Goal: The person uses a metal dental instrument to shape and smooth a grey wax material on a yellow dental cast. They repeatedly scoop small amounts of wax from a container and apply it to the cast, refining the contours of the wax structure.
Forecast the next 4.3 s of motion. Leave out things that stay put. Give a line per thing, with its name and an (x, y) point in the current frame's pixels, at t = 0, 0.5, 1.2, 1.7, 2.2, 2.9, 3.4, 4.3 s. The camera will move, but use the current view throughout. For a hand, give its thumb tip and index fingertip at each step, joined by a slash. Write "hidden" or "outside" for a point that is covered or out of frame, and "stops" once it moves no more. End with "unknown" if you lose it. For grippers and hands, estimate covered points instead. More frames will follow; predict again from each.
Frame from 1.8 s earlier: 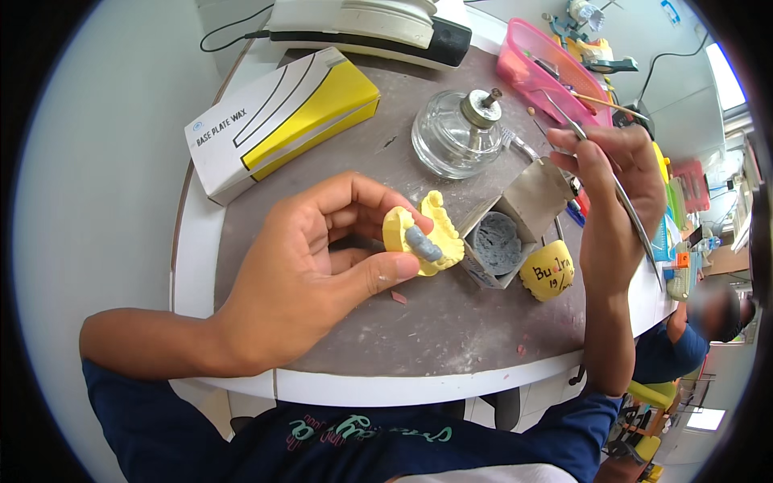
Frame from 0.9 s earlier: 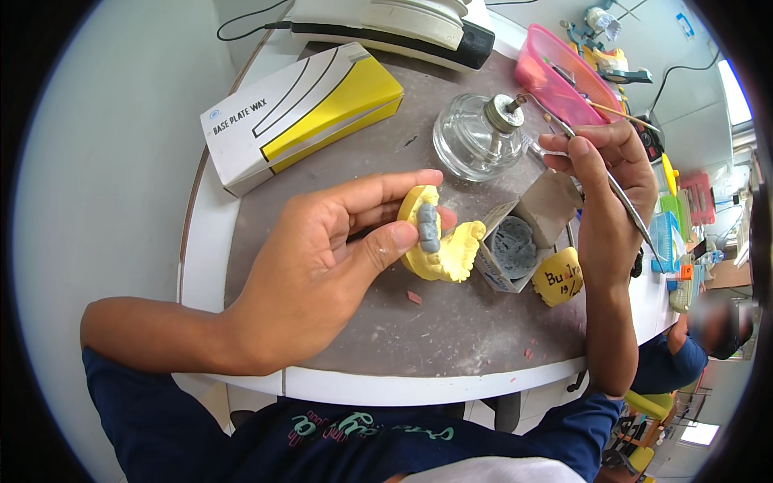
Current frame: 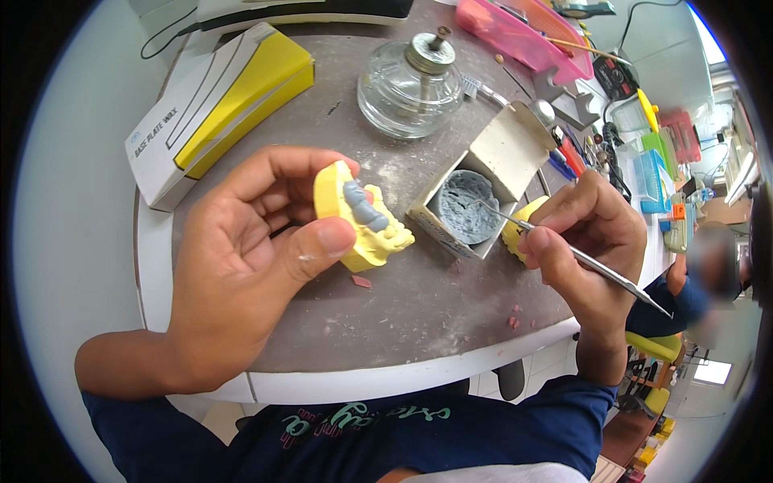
yellow dental cast with grey wax teeth: (359, 217) (355, 220) (359, 222) (361, 227) (366, 225) (377, 221) hidden hidden
metal dental wax instrument: (572, 252) (584, 255) (583, 258) (607, 242) (595, 111) (515, 270) stops
left hand: (348, 220)/(341, 166) (343, 228)/(336, 162) (348, 232)/(339, 165) (352, 239)/(341, 178) (364, 255)/(350, 193) (375, 248)/(363, 188) unknown
right hand: (535, 236)/(552, 229) (522, 233)/(548, 233) (522, 235)/(544, 239) (567, 206)/(584, 214) (535, 56)/(538, 61) (463, 267)/(495, 247) (463, 262)/(490, 242) (462, 257)/(488, 234)

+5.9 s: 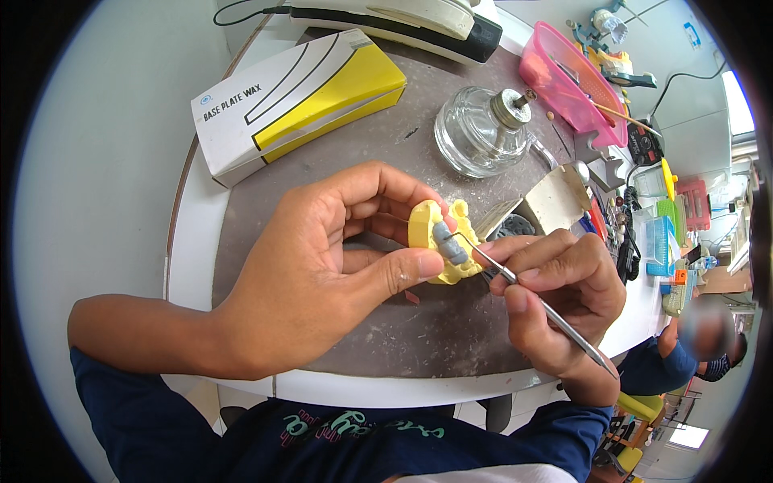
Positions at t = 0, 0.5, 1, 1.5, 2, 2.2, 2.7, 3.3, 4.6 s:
metal dental wax instrument: (540, 303) (539, 300) (540, 297) (542, 295) (543, 298) (544, 300) (636, 234) (622, 195) (593, 304)
right hand: (500, 294)/(526, 277) (500, 290)/(525, 275) (502, 284)/(526, 269) (503, 283)/(527, 268) (504, 285)/(530, 269) (504, 287)/(530, 272) (621, 207)/(624, 204) (592, 146)/(591, 147) (559, 282)/(573, 282)

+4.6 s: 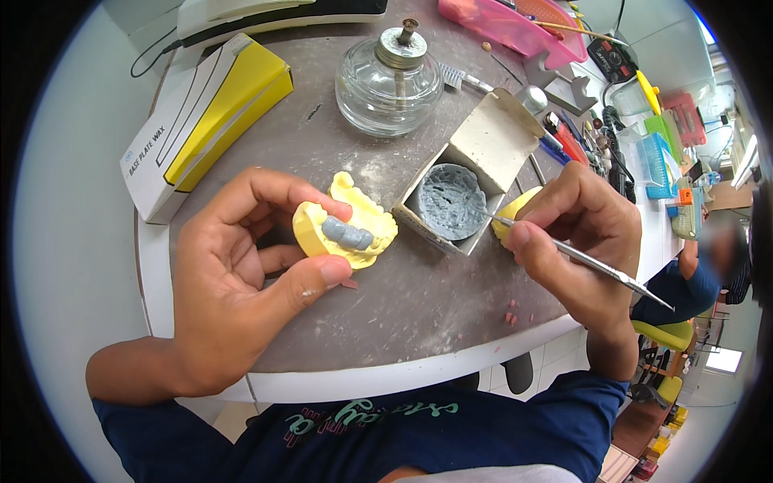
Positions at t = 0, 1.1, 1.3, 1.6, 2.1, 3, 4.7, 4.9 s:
metal dental wax instrument: (568, 250) (566, 243) (565, 241) (567, 243) (595, 195) (482, 267) hidden (469, 263)
right hand: (516, 230)/(538, 226) (498, 224)/(523, 223) (504, 220)/(528, 224) (501, 223)/(524, 224) (550, 151)/(563, 156) (438, 256)/(466, 234) unknown

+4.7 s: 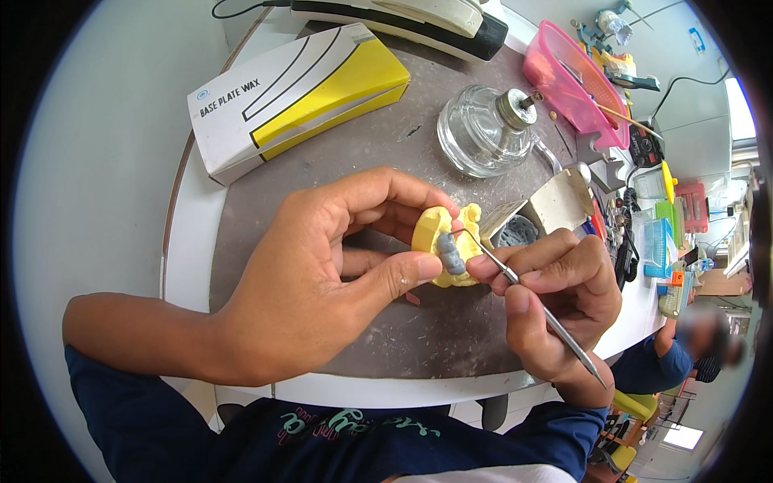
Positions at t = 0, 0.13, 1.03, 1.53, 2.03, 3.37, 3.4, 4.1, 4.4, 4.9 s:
metal dental wax instrument: hidden (537, 305) (538, 305) (614, 257) (624, 194) (589, 303) (589, 303) (590, 301) (616, 292) (631, 198)

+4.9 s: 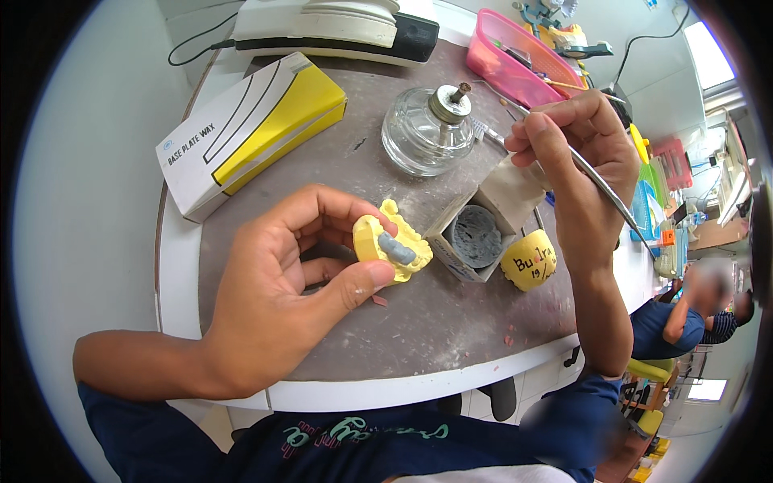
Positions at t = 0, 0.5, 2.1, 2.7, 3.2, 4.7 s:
yellow dental cast with grey wax teeth: (391, 244) (400, 243) (407, 236) (407, 237) hidden hidden
metal dental wax instrument: (582, 164) (527, 274) (509, 283) (507, 281) (507, 286) (503, 290)
left hand: (391, 273)/(380, 222) (400, 269)/(389, 223) (409, 262)/(399, 217) (409, 263)/(399, 219) unknown
right hand: (538, 116)/(540, 125) (493, 269)/(520, 244) (468, 275)/(488, 258) (468, 272)/(490, 256) (466, 278)/(490, 260) (464, 281)/(484, 264)

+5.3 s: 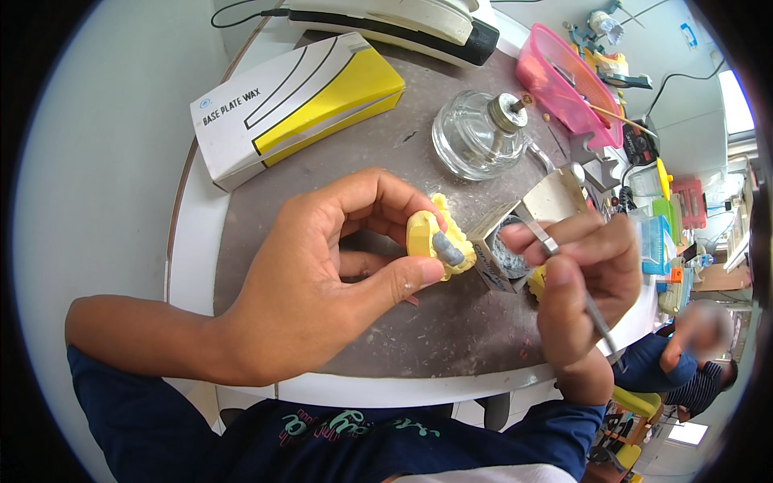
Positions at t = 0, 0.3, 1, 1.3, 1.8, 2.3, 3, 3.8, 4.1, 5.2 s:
metal dental wax instrument: (570, 274) (630, 195) (611, 184) (612, 184) (602, 283) (546, 296) (544, 293) (545, 288) (546, 288) (619, 181)
left hand: (437, 269)/(432, 221) (440, 268)/(435, 221) (438, 265)/(434, 214) (440, 261)/(436, 215) (440, 251)/(438, 208) (442, 251)/(439, 207) (444, 252)/(441, 208) (445, 249)/(440, 206) (444, 250)/(441, 208) (436, 258)/(427, 207)
right hand: (552, 262)/(570, 247) (608, 152)/(606, 152) (580, 142)/(582, 139) (581, 142)/(583, 140) (583, 254)/(595, 246) (499, 280)/(530, 266) (501, 277)/(528, 262) (502, 274)/(528, 258) (503, 273)/(531, 259) (585, 134)/(586, 138)

